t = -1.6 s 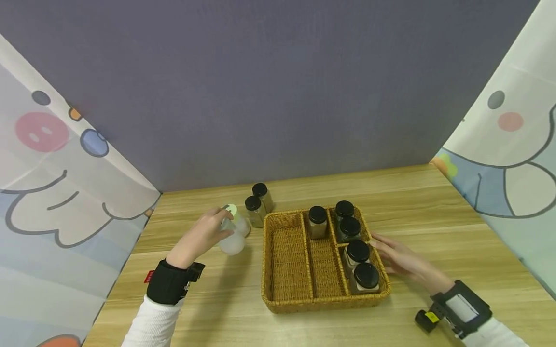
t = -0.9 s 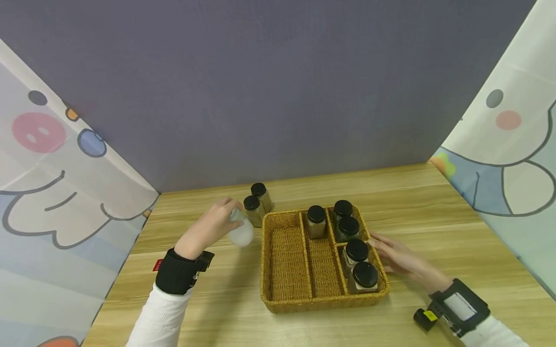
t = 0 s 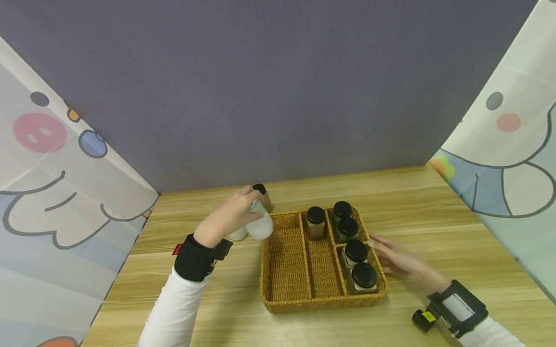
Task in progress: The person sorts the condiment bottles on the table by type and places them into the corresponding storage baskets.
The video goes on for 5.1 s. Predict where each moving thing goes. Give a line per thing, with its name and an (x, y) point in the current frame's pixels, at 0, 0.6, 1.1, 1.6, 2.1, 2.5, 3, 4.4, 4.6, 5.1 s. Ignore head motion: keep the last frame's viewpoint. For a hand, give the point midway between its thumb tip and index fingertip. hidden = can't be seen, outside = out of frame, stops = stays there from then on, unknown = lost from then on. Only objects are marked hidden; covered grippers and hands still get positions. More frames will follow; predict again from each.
white shaker bottle with pale blue cap: (258, 221) (270, 222) (277, 222) (280, 226) (283, 228) stops
left hand: (261, 214) (275, 214) (282, 214) (287, 218) (290, 220) (292, 222) (293, 225) (294, 227) (294, 225) (283, 204)

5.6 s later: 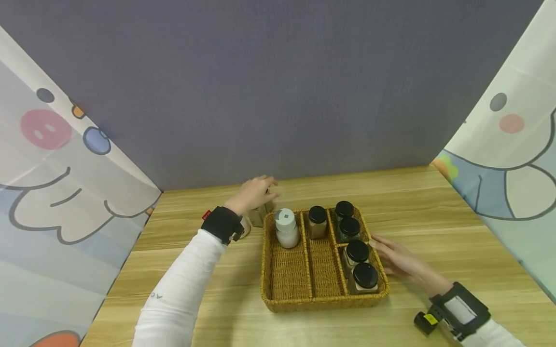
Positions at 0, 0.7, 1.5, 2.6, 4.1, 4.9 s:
slim spice jar with black lid: (267, 202) (267, 202) (267, 197) (269, 196) (269, 189) (274, 185)
left hand: (278, 191) (275, 184) (268, 188) (267, 191) (269, 182) (274, 175)

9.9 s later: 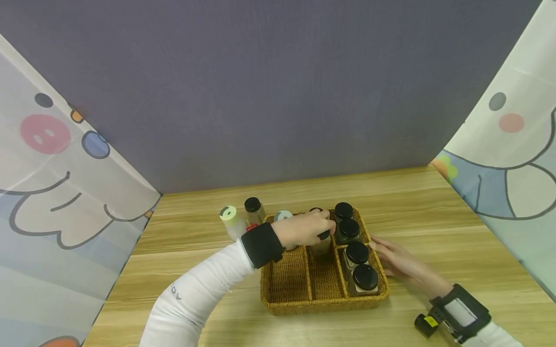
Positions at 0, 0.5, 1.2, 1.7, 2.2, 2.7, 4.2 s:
left hand: (329, 241) (328, 242) (328, 245) (329, 247) (329, 248) (329, 247) (318, 231)

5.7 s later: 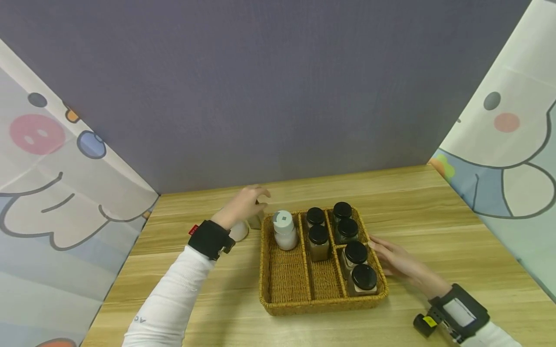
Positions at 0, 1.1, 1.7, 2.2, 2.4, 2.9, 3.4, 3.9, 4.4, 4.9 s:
slim spice jar with black lid: (255, 216) (254, 213) (254, 213) (254, 214) (254, 214) (255, 214) (254, 214) (254, 214) (255, 211) (257, 204)
left hand: (267, 203) (259, 204) (257, 206) (256, 206) (256, 207) (257, 207) (256, 207) (256, 207) (257, 203) (259, 197)

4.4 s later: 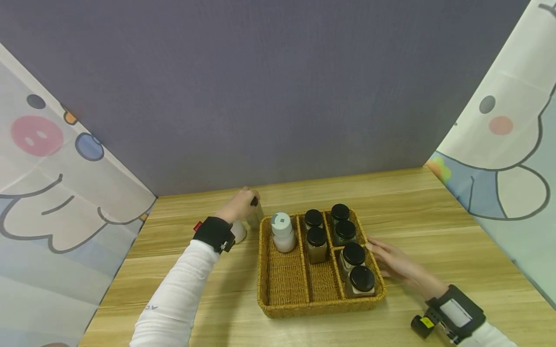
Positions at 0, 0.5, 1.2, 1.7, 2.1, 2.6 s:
slim spice jar with black lid: (254, 213) (256, 206) (256, 201) (261, 198) (264, 197) (271, 200)
left hand: (255, 205) (258, 199) (258, 193) (264, 189) (267, 189) (275, 192)

